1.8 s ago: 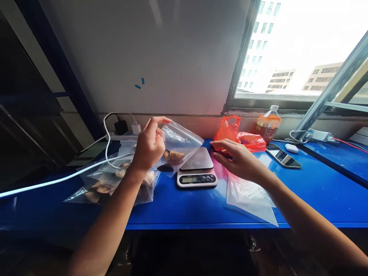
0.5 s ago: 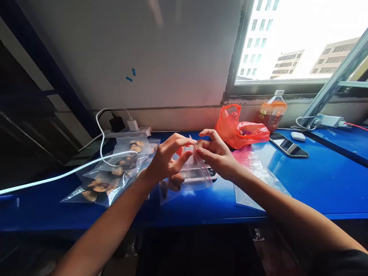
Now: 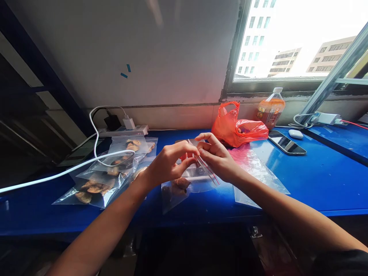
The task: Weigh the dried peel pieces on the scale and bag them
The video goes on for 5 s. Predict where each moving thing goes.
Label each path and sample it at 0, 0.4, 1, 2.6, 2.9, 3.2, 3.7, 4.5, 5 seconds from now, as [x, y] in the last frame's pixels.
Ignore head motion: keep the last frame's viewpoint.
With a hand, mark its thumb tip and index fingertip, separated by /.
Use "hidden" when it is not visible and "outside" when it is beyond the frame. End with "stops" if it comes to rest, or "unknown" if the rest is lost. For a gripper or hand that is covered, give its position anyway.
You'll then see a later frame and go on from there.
clear zip bag: [185, 178] [183, 182] [181, 183] [324, 164] [286, 143] [290, 128] [247, 117] [239, 114] [191, 127]
red plastic bag of dried peel: [237, 128] [237, 128] [237, 128] [242, 131] [235, 128] [235, 128] [235, 131] [231, 134] [231, 134]
left hand: [197, 161]/[197, 158] [198, 161]/[195, 164] [194, 160]/[197, 163] [249, 119]/[238, 95] [228, 113]/[228, 106] [238, 115]/[230, 109] [219, 129]/[220, 124] [190, 147]/[192, 143] [174, 136]/[178, 135]
right hand: [198, 150]/[198, 142] [194, 156]/[198, 152] [196, 165]/[195, 162] [302, 172]/[321, 162] [293, 149]/[299, 139] [293, 138]/[302, 132] [263, 117]/[259, 101] [251, 100]/[245, 95] [211, 131]/[208, 118]

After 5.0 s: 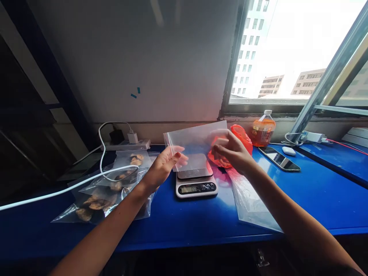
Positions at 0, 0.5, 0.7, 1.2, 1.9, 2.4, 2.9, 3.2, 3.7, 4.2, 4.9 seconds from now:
clear zip bag: [197, 144] [197, 214] [201, 208] [205, 202] [207, 222] [203, 216] [198, 214] [196, 217] [192, 213] [187, 210] [183, 211]
left hand: [182, 152]/[183, 150] [198, 179]/[192, 181] [191, 171]/[184, 179] [182, 170]/[179, 177] [193, 178]/[191, 180] [191, 176]/[189, 178] [188, 173]/[188, 175] [194, 178]/[193, 177] [190, 175]/[191, 177] stops
right hand: [215, 148]/[211, 136] [203, 175]/[200, 168] [209, 170]/[206, 163] [212, 164]/[208, 157] [199, 178]/[193, 172] [200, 176]/[196, 170] [200, 175]/[195, 168] [200, 176]/[197, 173] [202, 177]/[199, 174] [201, 175]/[198, 170] [202, 174]/[197, 169]

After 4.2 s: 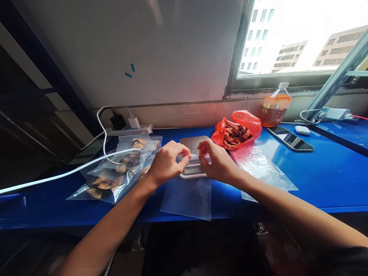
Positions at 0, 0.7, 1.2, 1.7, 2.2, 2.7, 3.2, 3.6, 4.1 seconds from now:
clear zip bag: [188, 189] [185, 191] [183, 194] [182, 187] [181, 186] [182, 191] [186, 189] [188, 193] [186, 189]
left hand: [188, 156]/[189, 157] [189, 158]/[190, 158] [190, 158]/[192, 160] [186, 155]/[187, 157] [186, 154]/[187, 155] [188, 158]/[189, 158] [188, 155]/[189, 156] [192, 158]/[192, 158] [184, 152]/[187, 150]

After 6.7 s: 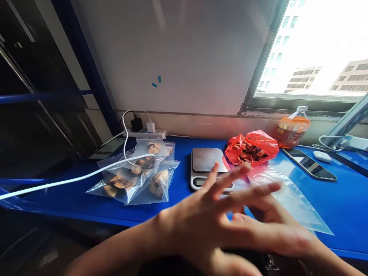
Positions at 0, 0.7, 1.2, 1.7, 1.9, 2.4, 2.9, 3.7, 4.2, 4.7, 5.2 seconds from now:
clear zip bag: [151, 149] [155, 144] [187, 148] [208, 198] [203, 191] [203, 196] [201, 197] [202, 197] [204, 194] [205, 189] [204, 188]
left hand: [247, 253]/[269, 219] [164, 143]/[161, 137] [181, 135]/[189, 132] [203, 163]/[216, 163] [206, 166]/[218, 171] [211, 177]/[215, 180] [211, 183]/[215, 185] [215, 181]/[218, 185] [214, 177]/[216, 181] [218, 177]/[221, 178] [217, 176]/[217, 178]

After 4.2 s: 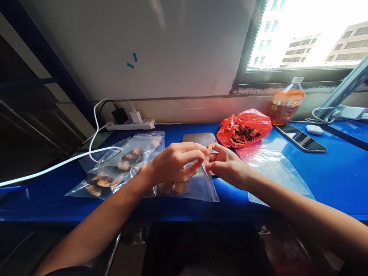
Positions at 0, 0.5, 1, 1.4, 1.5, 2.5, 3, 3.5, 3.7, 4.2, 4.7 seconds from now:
clear zip bag: [190, 184] [191, 179] [190, 177] [190, 177] [190, 177] [195, 181] [193, 184] [195, 185] [201, 195] [202, 195] [204, 193]
left hand: [202, 163]/[204, 168] [206, 163]/[210, 164] [205, 162]/[205, 165] [205, 161]/[205, 161] [205, 162]/[206, 160] [205, 159]/[209, 157] [207, 163]/[212, 163] [202, 158]/[211, 162] [208, 166]/[212, 172] [209, 166]/[216, 170] [211, 166]/[214, 168]
right hand: [205, 168]/[209, 154] [206, 163]/[210, 150] [204, 164]/[206, 151] [207, 160]/[209, 149] [208, 160]/[210, 149] [210, 156]/[213, 148] [214, 162]/[212, 147] [208, 165]/[216, 174] [210, 173]/[225, 185] [215, 170]/[221, 195] [217, 163]/[225, 176]

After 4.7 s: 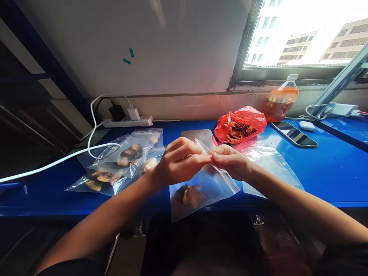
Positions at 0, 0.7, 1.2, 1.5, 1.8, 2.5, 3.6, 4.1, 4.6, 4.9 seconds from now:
clear zip bag: [201, 184] [196, 160] [183, 176] [197, 175] [178, 142] [250, 124] [240, 116] [241, 114] [239, 117] [258, 84]
left hand: [208, 159]/[210, 161] [190, 140]/[192, 142] [193, 145]/[193, 147] [190, 142]/[192, 143] [156, 115]/[152, 115] [208, 127]/[209, 117] unknown
right hand: [213, 156]/[221, 168] [208, 138]/[219, 150] [198, 161]/[208, 164] [214, 142]/[224, 156] [218, 130]/[215, 137] [251, 146]/[245, 138] [246, 116]/[250, 113] [247, 118]/[251, 110] [256, 114]/[257, 115] [280, 80]/[279, 85]

